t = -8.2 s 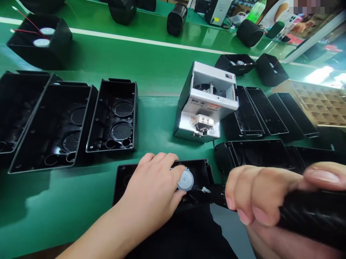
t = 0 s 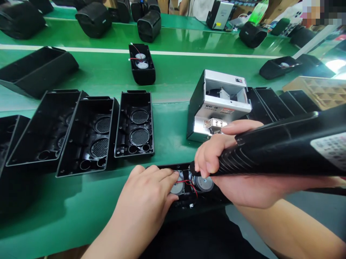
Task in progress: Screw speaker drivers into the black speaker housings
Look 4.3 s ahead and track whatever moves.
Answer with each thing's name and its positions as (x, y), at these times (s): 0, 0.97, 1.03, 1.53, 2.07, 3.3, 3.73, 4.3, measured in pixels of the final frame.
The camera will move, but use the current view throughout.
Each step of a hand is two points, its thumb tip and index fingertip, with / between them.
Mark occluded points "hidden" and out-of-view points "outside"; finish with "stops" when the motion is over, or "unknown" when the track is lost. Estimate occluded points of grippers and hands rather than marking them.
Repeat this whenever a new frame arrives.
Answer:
black electric screwdriver: hidden (239, 145) (249, 130) hidden (297, 237) hidden hidden hidden
black speaker housing with two drivers: (187, 187) (182, 187) (185, 185) (187, 184) (190, 187) (188, 190) (193, 191) (188, 190)
left hand: (172, 194)/(180, 178) (169, 191)/(179, 177) (168, 190)/(178, 176) (169, 190)/(178, 174) (173, 193)/(180, 178) (171, 195)/(178, 181) (175, 192)/(183, 178) (173, 220)/(149, 167)

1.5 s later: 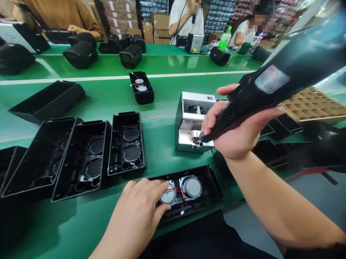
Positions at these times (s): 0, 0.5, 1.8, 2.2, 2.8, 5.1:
black electric screwdriver: (268, 85) (223, 213) (233, 252) (259, 100) hidden (152, 244)
left hand: (162, 202)/(169, 185) (165, 204)/(171, 190) (165, 207)/(170, 192) (167, 203)/(172, 188) (166, 231)/(141, 182) (173, 231)/(144, 176)
right hand: (288, 97)/(216, 95) (254, 194)/(216, 193) outside/(193, 222) (303, 102)/(220, 101) unknown

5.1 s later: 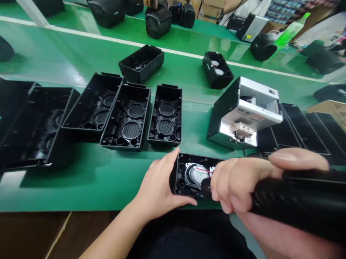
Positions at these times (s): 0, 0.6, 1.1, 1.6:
black electric screwdriver: (287, 201) (250, 231) (270, 257) hidden
black speaker housing with two drivers: (211, 178) (210, 178) (215, 180) (217, 183)
left hand: (196, 205)/(180, 148) (199, 210)/(181, 149) (190, 202)/(181, 149) (191, 202)/(201, 155)

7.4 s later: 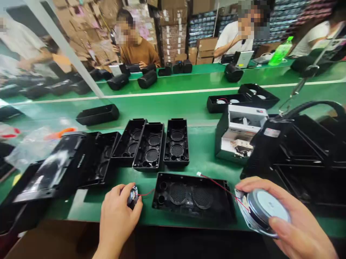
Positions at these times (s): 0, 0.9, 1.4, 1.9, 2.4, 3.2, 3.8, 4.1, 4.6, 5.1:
black electric screwdriver: (269, 144) (269, 144) (269, 144) (269, 144) (269, 144) (269, 144) (269, 144) (269, 144) (342, 142) (345, 88)
black speaker housing: (194, 197) (194, 197) (194, 197) (194, 197) (194, 197) (194, 197) (194, 197) (194, 197) (202, 201) (215, 192)
round speaker driver with red wire: (132, 197) (126, 194) (143, 192) (163, 191) (181, 189) (182, 187) (181, 188) (182, 187) (190, 191) (204, 179)
round speaker driver with red wire: hidden (206, 198) (202, 199) (198, 197) (202, 197) (204, 198) (203, 196) (230, 185) stops
left hand: (137, 195)/(133, 187) (128, 202)/(126, 186) unknown

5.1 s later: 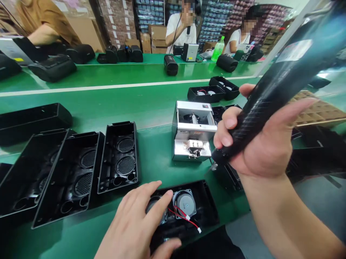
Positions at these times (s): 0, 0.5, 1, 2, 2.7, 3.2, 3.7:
black electric screwdriver: (268, 94) (236, 99) (249, 176) (233, 177) (259, 161) (236, 109) (256, 213)
left hand: (164, 227)/(171, 194) (183, 217)/(186, 193) (181, 212)/(183, 202) (183, 210)/(183, 202) (185, 212)/(184, 199) (189, 217)/(185, 197) (188, 214)/(185, 197)
right hand: (319, 81)/(245, 88) (244, 101)/(201, 101) (262, 153)/(245, 148) (244, 187)/(207, 163) (293, 178)/(225, 148) (268, 113)/(206, 104) (275, 202)/(253, 181)

